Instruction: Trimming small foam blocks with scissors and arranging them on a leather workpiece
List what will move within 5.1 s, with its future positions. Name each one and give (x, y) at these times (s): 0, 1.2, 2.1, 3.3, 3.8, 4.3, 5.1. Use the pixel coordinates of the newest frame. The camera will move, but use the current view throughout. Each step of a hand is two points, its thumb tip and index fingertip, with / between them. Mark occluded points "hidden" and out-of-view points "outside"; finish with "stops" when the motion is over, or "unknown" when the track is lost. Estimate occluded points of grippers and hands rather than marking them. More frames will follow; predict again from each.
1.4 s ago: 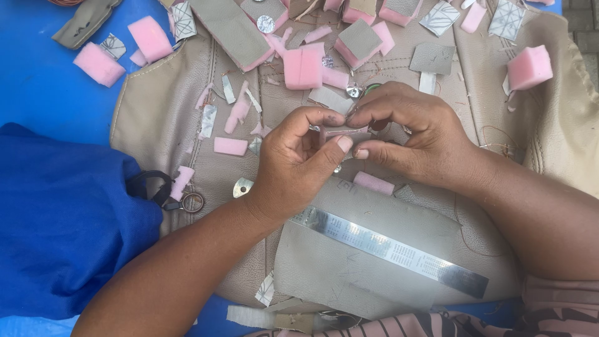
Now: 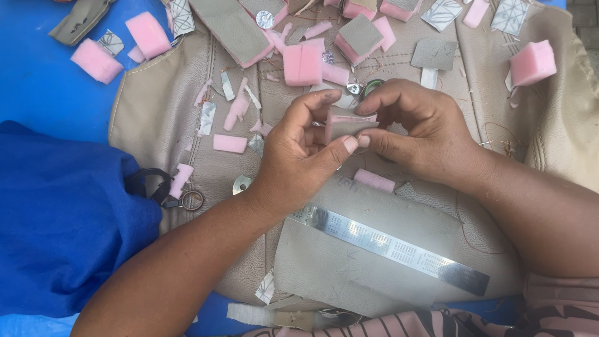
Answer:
pink foam block with grey leather backing: (348, 129) (346, 130) (354, 129) (351, 134) (358, 129) (360, 123) (359, 122)
left hand: (353, 142)/(337, 96) (346, 135)/(341, 106) (348, 133)/(351, 122) (344, 132)/(347, 121) (331, 128)/(344, 101) (361, 148)/(355, 119) (345, 132)/(351, 138)

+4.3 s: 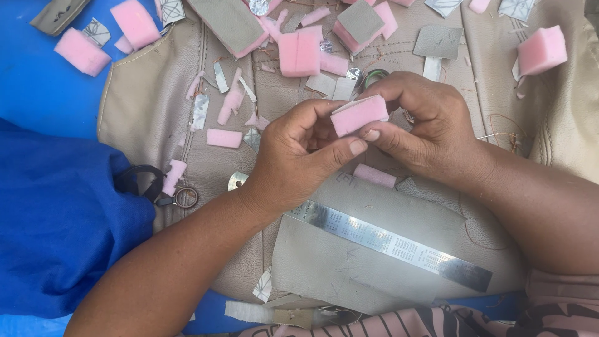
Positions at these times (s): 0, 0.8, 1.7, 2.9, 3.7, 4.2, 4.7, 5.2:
pink foam block with grey leather backing: (359, 116) (359, 115) (356, 110) (356, 109) (360, 102) (353, 117) (350, 121) (357, 120)
left hand: (361, 143)/(354, 111) (343, 126)/(350, 131) (342, 124)/(348, 126) (337, 119)/(347, 123) (349, 128)/(349, 98) (354, 135)/(339, 83) (352, 137)/(340, 95) (356, 135)/(347, 89)
right hand: (368, 129)/(363, 106) (368, 126)/(365, 113) (363, 123)/(359, 106) (367, 122)/(360, 101) (371, 128)/(372, 92) (363, 139)/(360, 99) (373, 118)/(362, 96) (362, 144)/(364, 97)

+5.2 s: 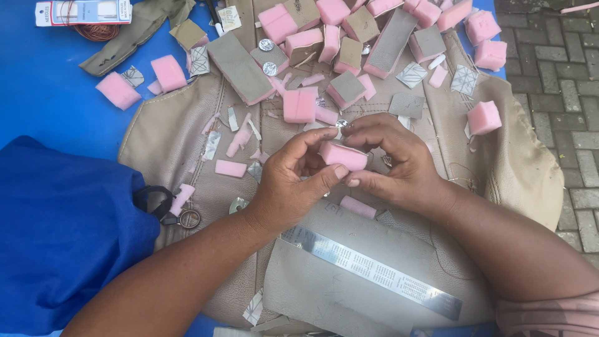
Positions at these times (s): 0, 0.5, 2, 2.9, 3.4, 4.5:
pink foam block with grey leather backing: (343, 157) (335, 173) (276, 130) (310, 177) (301, 173) (310, 190)
small grey leather square: (346, 147) (338, 171) (362, 122) (332, 145) (315, 133) (334, 156)
scissors with green and black handles: (358, 129) (358, 129) (358, 129) (358, 129) (338, 158) (305, 133)
left hand: (341, 169)/(335, 134) (336, 159)/(342, 136) (273, 129)/(277, 110) (338, 161)/(335, 129) (309, 136)/(314, 140) (328, 155)/(327, 168)
right hand: (346, 176)/(348, 140) (353, 183)/(350, 169) (376, 113)/(368, 100) (349, 155)/(349, 138) (371, 172)/(371, 155) (353, 154)/(347, 137)

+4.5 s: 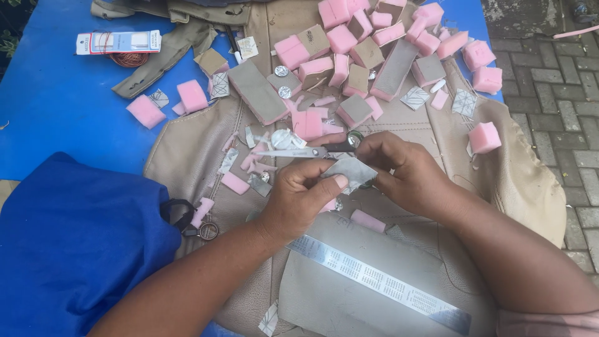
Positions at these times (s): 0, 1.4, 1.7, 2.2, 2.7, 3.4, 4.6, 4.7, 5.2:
pink foam block with grey leather backing: (328, 203) (285, 167) (289, 170) (290, 171) (291, 172) (288, 170) (301, 180) (298, 174) (308, 183)
small grey leather square: (350, 172) (303, 126) (302, 124) (300, 129) (301, 130) (303, 133) (312, 147) (319, 143) (334, 151)
scissors with green and black handles: (318, 152) (345, 152) (341, 152) (340, 155) (337, 156) (338, 153) (348, 142) (349, 132) (349, 135)
left hand: (345, 171)/(344, 184) (302, 137)/(301, 123) (309, 137)/(309, 136) (311, 142)/(312, 144) (312, 146)/(312, 147) (300, 134)/(301, 141) (317, 145)/(321, 152) (305, 139)/(314, 144) (321, 152)/(332, 152)
right hand: (365, 171)/(360, 155) (358, 197)/(365, 185) (358, 201)/(360, 187) (354, 206)/(357, 194) (347, 202)/(356, 196) (350, 199)/(357, 195) (352, 185)/(360, 182) (353, 168)/(369, 160) (378, 151)/(369, 145)

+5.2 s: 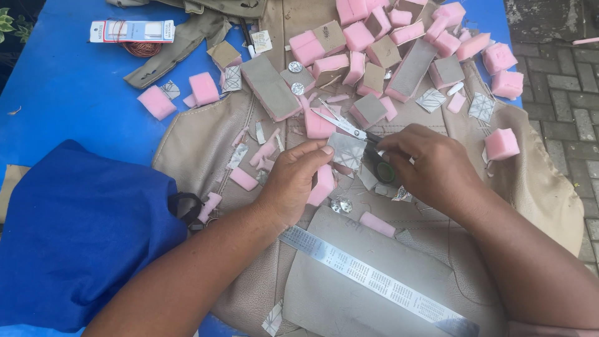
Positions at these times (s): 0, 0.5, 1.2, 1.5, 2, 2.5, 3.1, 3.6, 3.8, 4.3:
pink foam block with grey leather backing: (321, 184) (339, 174) (337, 169) (359, 193) (395, 200) stops
small grey leather square: (345, 151) (383, 140) (375, 159) (382, 147) (370, 155) (371, 155) (369, 153) (384, 152) (384, 149) (373, 145)
scissors with green and black handles: (360, 135) (424, 173) stops
plain pink foam block with seam: (320, 122) (320, 122) (320, 122) (320, 122) (320, 122) (368, 105) (337, 139) (357, 145) stops
left hand: (332, 151)/(343, 152) (333, 182)/(351, 147) (335, 161)/(348, 139) (343, 182)/(358, 165) (320, 150)/(326, 118) (372, 124)/(367, 81) (326, 137)/(337, 122) (342, 136)/(353, 131) (348, 142)/(353, 129) (363, 158)/(362, 136)
right hand: (390, 153)/(381, 147) (392, 146)/(390, 133) (383, 158)/(375, 149) (393, 144)/(385, 135) (379, 152)/(369, 148) (378, 154)/(366, 151) (375, 151)/(368, 146) (387, 154)/(390, 141) (387, 150)/(390, 135) (373, 152)/(372, 144)

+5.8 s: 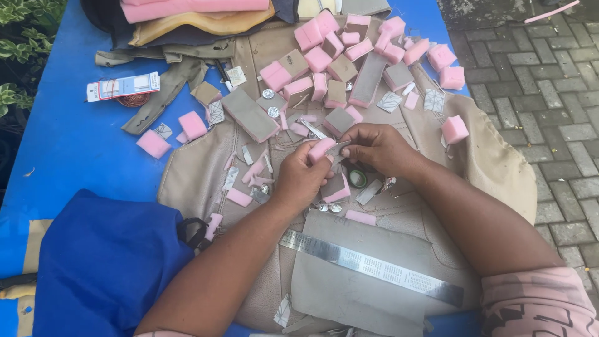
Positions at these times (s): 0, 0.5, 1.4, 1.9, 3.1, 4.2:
plain pink foam block with seam: (321, 150) (324, 150) (331, 163) (329, 163) hidden (327, 165)
pink foam block with grey leather top: (398, 77) (393, 77) (352, 155) (348, 164) (358, 157) (378, 127)
left hand: (328, 161)/(326, 147) (332, 158)/(329, 144) (359, 178)/(340, 135) (347, 178)/(343, 145) (338, 165)/(340, 162) (317, 153)/(328, 146)
right hand: (341, 155)/(341, 148) (382, 86)/(392, 62) (360, 174)/(369, 152) (367, 158)/(368, 161) (355, 175)/(364, 150) (393, 121)/(390, 113)

